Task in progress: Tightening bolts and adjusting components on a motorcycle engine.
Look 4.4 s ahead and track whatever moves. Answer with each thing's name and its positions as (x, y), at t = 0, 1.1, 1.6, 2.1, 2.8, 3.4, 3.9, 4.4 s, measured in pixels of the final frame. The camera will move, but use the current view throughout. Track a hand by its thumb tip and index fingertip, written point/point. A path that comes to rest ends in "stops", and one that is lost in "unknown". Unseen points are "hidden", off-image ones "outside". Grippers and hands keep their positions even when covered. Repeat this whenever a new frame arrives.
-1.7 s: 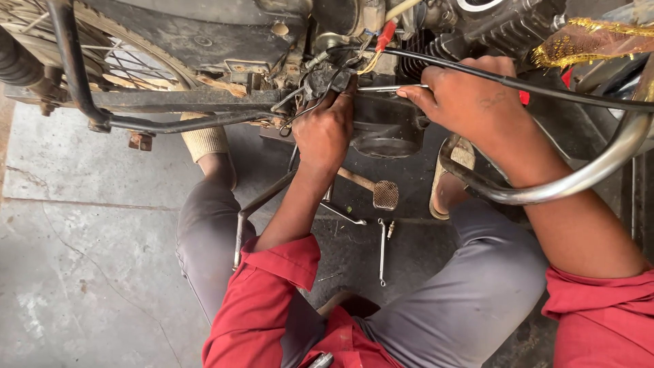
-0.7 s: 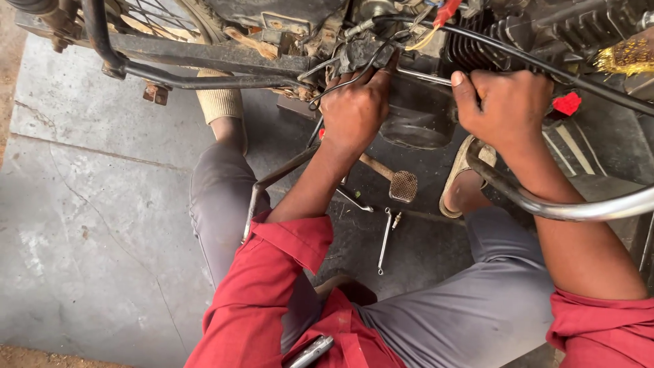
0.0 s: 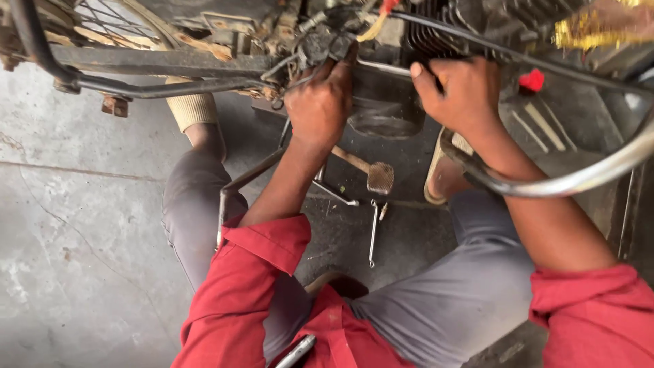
small silver ring spanner: (407, 73) (428, 82) (474, 79) (487, 71) (494, 73) (487, 76) (524, 132) (432, 181)
left hand: (339, 73)/(352, 43) (345, 74)/(353, 51) (391, 75)/(395, 58) (395, 71)/(391, 60) (396, 71)/(392, 58) (397, 69)/(391, 60) (396, 100)/(389, 85) (396, 155)/(387, 142)
right hand: (412, 68)/(436, 87) (412, 87)/(428, 90) (460, 93)/(472, 89) (459, 85)/(480, 78) (438, 86)/(473, 90) (443, 88)/(470, 90) (485, 120)/(507, 117) (490, 185)/(501, 174)

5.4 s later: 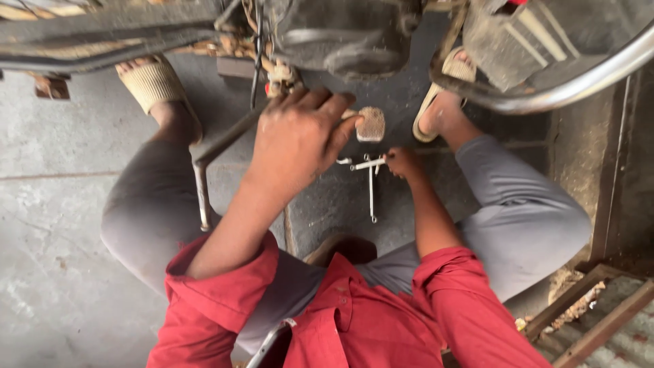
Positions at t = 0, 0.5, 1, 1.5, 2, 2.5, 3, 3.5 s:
small silver ring spanner: (372, 164) (377, 188) stops
spark plug: (378, 167) (384, 161) (393, 145) (408, 131) (430, 147) (445, 92) (454, 35) outside
left hand: (359, 119)/(347, 102) (362, 119)/(350, 104) (384, 129)/(370, 111) (387, 138)/(374, 116) (384, 130)/(382, 123) (375, 97)/(374, 104) (372, 71)/(382, 70) (356, 53)/(368, 56)
right hand: (383, 157)/(388, 161) (383, 160)/(390, 163) (384, 138)/(390, 141) (391, 124)/(396, 121) (418, 131)/(414, 121) (427, 91)/(422, 96) (429, 73)/(430, 60) outside

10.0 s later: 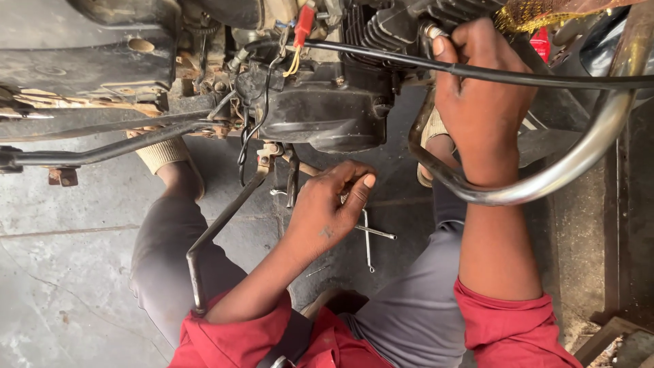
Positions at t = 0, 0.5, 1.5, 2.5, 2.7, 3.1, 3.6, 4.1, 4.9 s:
right hand: (441, 43)/(460, 52) (450, 44)/(459, 53) (438, 48)/(453, 40) (433, 41)/(451, 33) stops

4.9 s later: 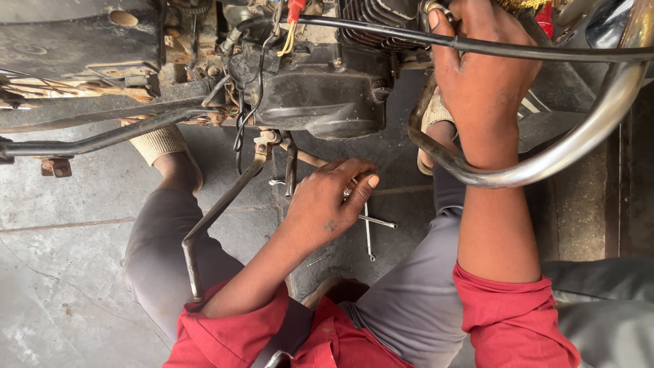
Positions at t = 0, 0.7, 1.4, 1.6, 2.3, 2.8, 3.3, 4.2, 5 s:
spark plug: (436, 7) (437, 6) (434, 5) (438, 7) (435, 8) (434, 9) (429, 6) (429, 9) outside
left hand: (376, 179)/(372, 168) (376, 180)/(372, 168) (376, 179)/(370, 168) (376, 180)/(370, 169) (379, 179)/(373, 169) (378, 179)/(371, 171) (377, 180)/(371, 172) (373, 181)/(369, 171) (369, 145)/(367, 125)
right hand: (439, 16)/(452, 12) (443, 20)/(454, 7) (440, 8)/outside (440, 16)/(453, 7) (439, 13)/(444, 2) (433, 22)/(454, 1) (433, 14)/(441, 29) (416, 16)/(434, 2) (444, 6)/(455, 8)

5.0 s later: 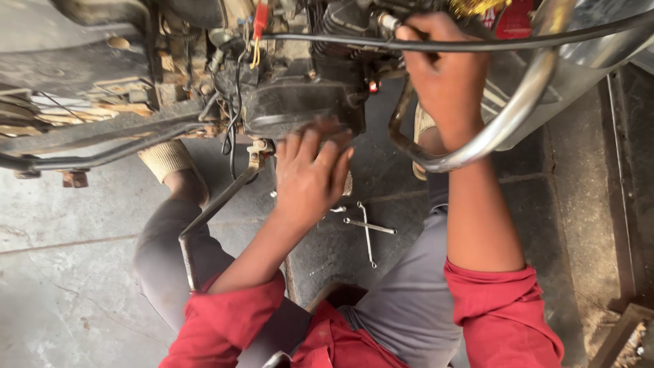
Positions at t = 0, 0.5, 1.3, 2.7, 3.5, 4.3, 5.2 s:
spark plug: (389, 21) (426, 0) stops
large silver ring spanner: (335, 210) (335, 210) (335, 210) hidden (311, 245) (539, 174) (494, 45)
left hand: (349, 152)/(346, 135) (378, 33)/(365, 15) (378, 25)/(370, 16) (303, 217)/(297, 205) (286, 188)/(282, 175) (276, 137)/(277, 128) (409, 19)/outside
right hand: (401, 30)/(411, 30) (443, 12)/(439, 25) (435, 21)/(429, 37) (321, 223)/(323, 211) (331, 281)/(335, 284) (543, 199)/(528, 202) (503, 66)/(520, 85)

